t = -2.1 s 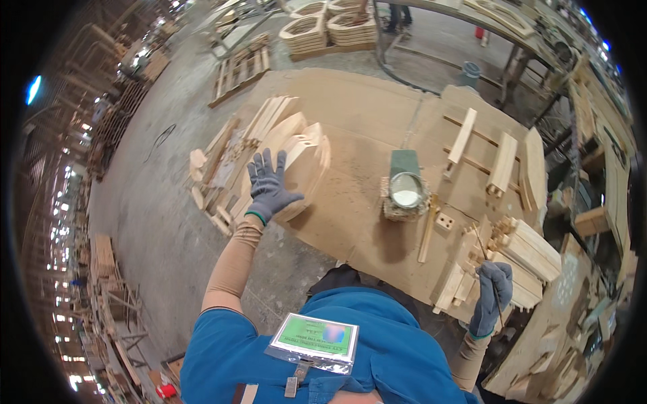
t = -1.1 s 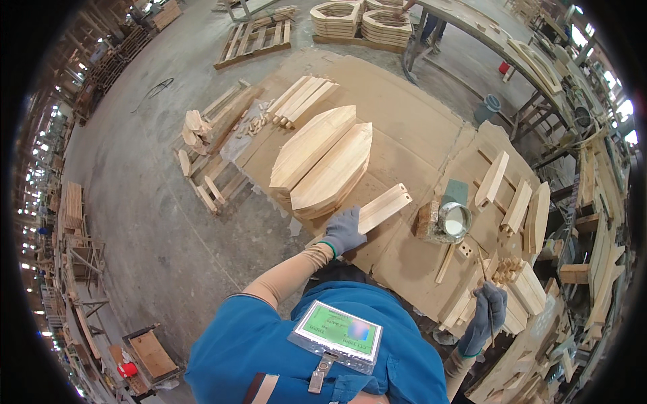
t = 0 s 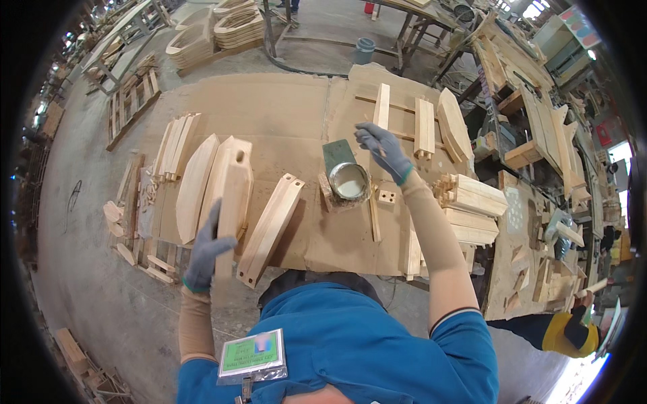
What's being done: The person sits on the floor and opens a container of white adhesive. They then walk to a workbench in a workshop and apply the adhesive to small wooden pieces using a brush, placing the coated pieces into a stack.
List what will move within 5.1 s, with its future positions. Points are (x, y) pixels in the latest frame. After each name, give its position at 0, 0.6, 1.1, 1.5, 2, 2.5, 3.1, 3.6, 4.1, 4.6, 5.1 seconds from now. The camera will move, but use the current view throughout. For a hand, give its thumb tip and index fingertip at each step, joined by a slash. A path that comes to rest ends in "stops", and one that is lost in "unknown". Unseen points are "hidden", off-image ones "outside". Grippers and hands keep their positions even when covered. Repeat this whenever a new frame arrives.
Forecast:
thin glue brush: (376, 143) (343, 141) (394, 192) (376, 193) (382, 196) (386, 209) (382, 215) (376, 176) (389, 186) (394, 180) (372, 189)
curved wooden piece with oval slots: (233, 207) (251, 264) (274, 247) (270, 248) (294, 243) (309, 242) (302, 245) (292, 247) (294, 245) (289, 235) (248, 216)
left hand: (229, 245)/(221, 207) (258, 289)/(252, 255) (271, 277)/(268, 238) (266, 274)/(270, 238) (294, 260)/(297, 229) (308, 268)/(312, 230) (295, 277)/(299, 233) (288, 282)/(290, 232) (289, 284)/(282, 231) (285, 269)/(277, 221) (233, 193)/(266, 200)
right hand: (353, 134)/(349, 125) (332, 134)/(328, 132) (385, 189)/(384, 187) (375, 191)/(373, 188) (386, 198)/(385, 192) (389, 214)/(389, 209) (385, 215)/(383, 209) (356, 199)/(359, 194) (363, 201)/(367, 202) (387, 178)/(387, 179) (365, 186)/(365, 186)

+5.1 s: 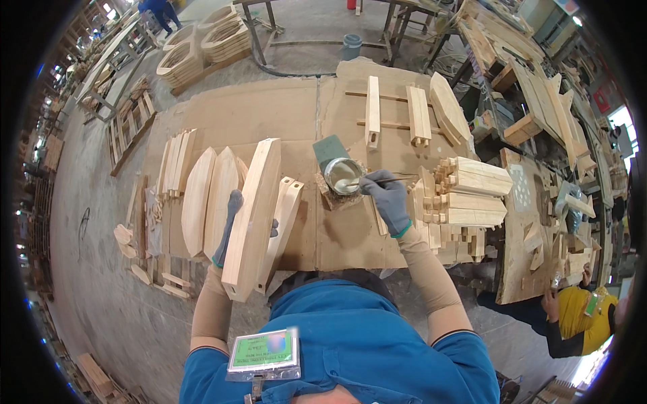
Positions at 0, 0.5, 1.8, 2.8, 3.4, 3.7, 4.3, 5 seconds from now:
thin glue brush: (376, 182) (386, 183) (347, 237) (343, 239) (370, 225) (360, 250) (357, 251) (405, 231)
curved wooden piece with oval slots: (253, 217) (277, 198) (300, 197) (301, 184) (293, 174) (288, 171) (286, 175) (265, 149)
left hand: (236, 195)/(270, 200) (266, 164)/(287, 180) (286, 162)/(311, 174) (278, 158)/(294, 164) (265, 150)/(282, 153) (253, 144)/(280, 149) (251, 150)/(281, 148) (227, 123)/(273, 110)
right hand: (369, 180)/(369, 179) (389, 180)/(383, 179) (358, 236)/(367, 230) (315, 239)/(323, 231) (340, 222)/(353, 219) (343, 250)/(362, 248) (342, 254)/(355, 266) (383, 223)/(396, 225)

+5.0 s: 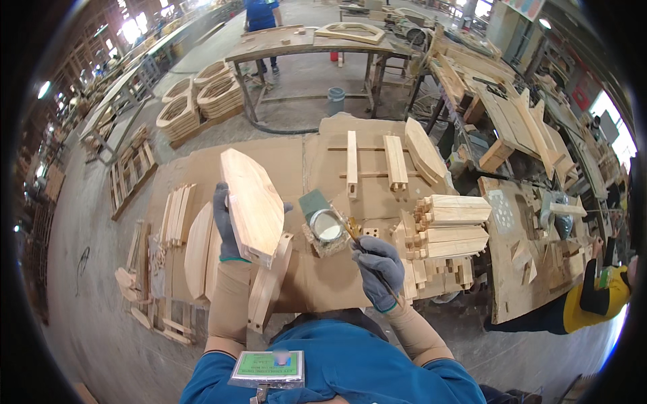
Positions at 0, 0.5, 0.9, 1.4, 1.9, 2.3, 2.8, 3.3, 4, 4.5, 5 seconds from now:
thin glue brush: (372, 265) (426, 263) (437, 257) (446, 257) (455, 265) (466, 281) (489, 294) (448, 283) (329, 244) (354, 258) (343, 260)
curved wooden piece with oval slots: (253, 205) (325, 145) (343, 157) (356, 151) (369, 152) stops
curved wooden piece with oval slots: (352, 163) (352, 163) (352, 163) (363, 157) (375, 159) stops
pair of wooden pieces with dowels and tenons: (457, 208) (457, 208) (457, 208) (457, 208) (457, 208) (457, 208) (463, 211) (334, 201) (292, 256) (316, 265) (315, 247)
left hand: (221, 185)/(258, 173) (323, 148)/(326, 142) (349, 149)/(348, 152) (370, 152)/(360, 151) (385, 151)/(367, 138) (453, 220)/(453, 186) (471, 213)/(461, 199) (313, 184)/(340, 184) (295, 283)/(304, 251) (317, 293)/(326, 258) (320, 295)/(287, 239)
right hand: (353, 260)/(362, 260) (414, 266)/(423, 264) (428, 258)/(436, 254) (436, 258)/(443, 253) (447, 264)/(453, 258) (457, 272)/(464, 262) (486, 289)/(494, 275) (354, 256)/(369, 227) (289, 237)/(292, 207) (324, 251)/(320, 218) (309, 253)/(317, 219)

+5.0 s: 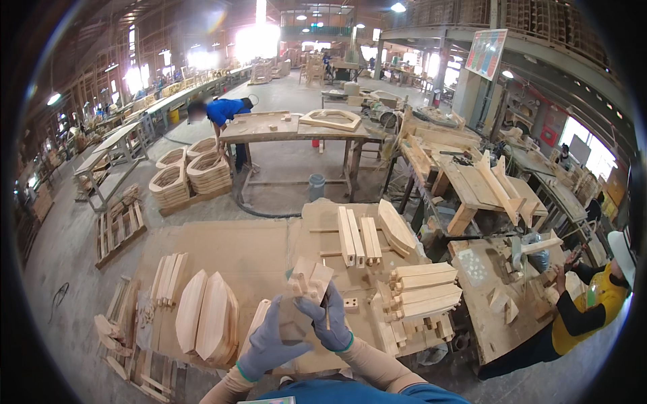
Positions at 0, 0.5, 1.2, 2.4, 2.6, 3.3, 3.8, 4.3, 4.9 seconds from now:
thin glue brush: (327, 308) (339, 291) (338, 300) (310, 325) (318, 313) (334, 325) (336, 316) (328, 310) (348, 295)
pair of wooden pieces with dowels and tenons: (303, 301) (248, 317) (247, 335) (273, 325) (278, 324) (285, 327) (281, 322) (284, 327) (292, 336)
left hand: (308, 343)/(281, 297) (259, 348)/(227, 316) (255, 363)/(229, 332) (274, 354)/(248, 321) (278, 355)/(252, 319) (283, 356)/(260, 319) (281, 351)/(255, 316) (278, 354)/(260, 317) (274, 350)/(269, 318)
right hand: (300, 302)/(305, 279) (351, 282)/(335, 279) (329, 299)/(328, 300) (304, 329)/(310, 321) (311, 321)/(318, 313) (318, 324)/(326, 320) (328, 326)/(336, 322) (332, 313)/(335, 310) (349, 297)/(344, 294)

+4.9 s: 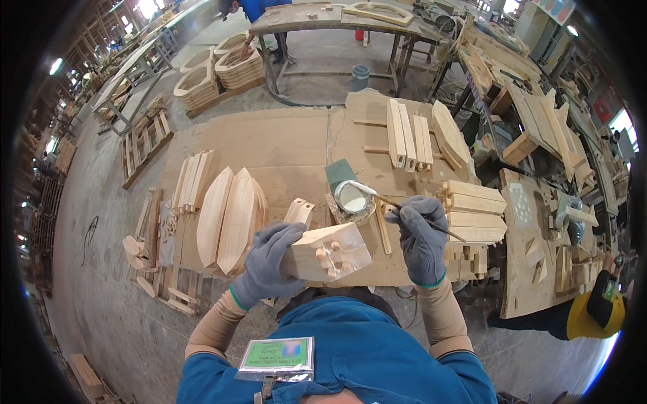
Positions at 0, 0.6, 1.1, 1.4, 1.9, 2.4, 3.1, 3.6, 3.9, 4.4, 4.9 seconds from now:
thin glue brush: (406, 210) (398, 237) (413, 205) (388, 203) (385, 198) (386, 204) (392, 226) (393, 224) (397, 229) (400, 221) (417, 219)
pair of wooden pieces with dowels and tenons: (326, 254) (331, 179) (268, 198) (268, 216) (272, 224) (274, 221) (272, 232) (275, 231) (279, 228) (290, 276) (290, 276)
left hand: (303, 271)/(300, 232) (296, 179)/(291, 155) (274, 194)/(258, 167) (272, 238)/(251, 194) (286, 239)/(291, 199) (294, 234)/(306, 198) (294, 244)/(305, 207) (294, 248)/(307, 206) (296, 248)/(308, 201) (291, 283)/(322, 264) (284, 281)/(328, 272)
right hand: (406, 214)/(402, 208) (368, 239)/(348, 211) (392, 198)/(384, 194) (378, 201)/(378, 200) (389, 195)/(385, 194) (393, 188)/(390, 198) (394, 225)/(400, 222) (390, 226)/(397, 223) (401, 229)/(406, 225) (393, 230)/(400, 221) (409, 233)/(413, 224)

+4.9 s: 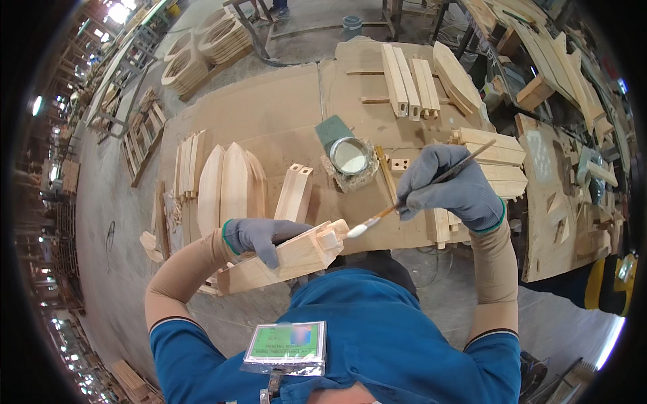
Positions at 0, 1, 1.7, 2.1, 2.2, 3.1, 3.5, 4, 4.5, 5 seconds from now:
thin glue brush: (421, 188) (400, 229) (383, 229) (380, 220) (389, 216) (381, 225) (368, 226) (362, 237) (359, 239) (378, 231)
pair of wooden pieces with dowels and tenons: (283, 260) (301, 207) (296, 198) (297, 190) (297, 192) (286, 227) (288, 230) (286, 221) (283, 220) (285, 194)
left hand: (275, 269)/(328, 248) (278, 222)/(329, 173) (285, 223)/(328, 169) (282, 226)/(316, 159) (282, 231)/(311, 162) (284, 256)/(309, 193) (291, 257)/(309, 193) (293, 251)/(303, 185) (291, 253)/(300, 186) (291, 232)/(289, 163)
right hand: (411, 206)/(416, 195) (371, 224)/(393, 219) (365, 239)/(387, 235) (377, 227)/(395, 223) (386, 221)/(402, 217) (363, 219)/(379, 221) (351, 224)/(365, 225) (351, 245)/(366, 243) (355, 251)/(367, 248) (368, 245)/(388, 246)

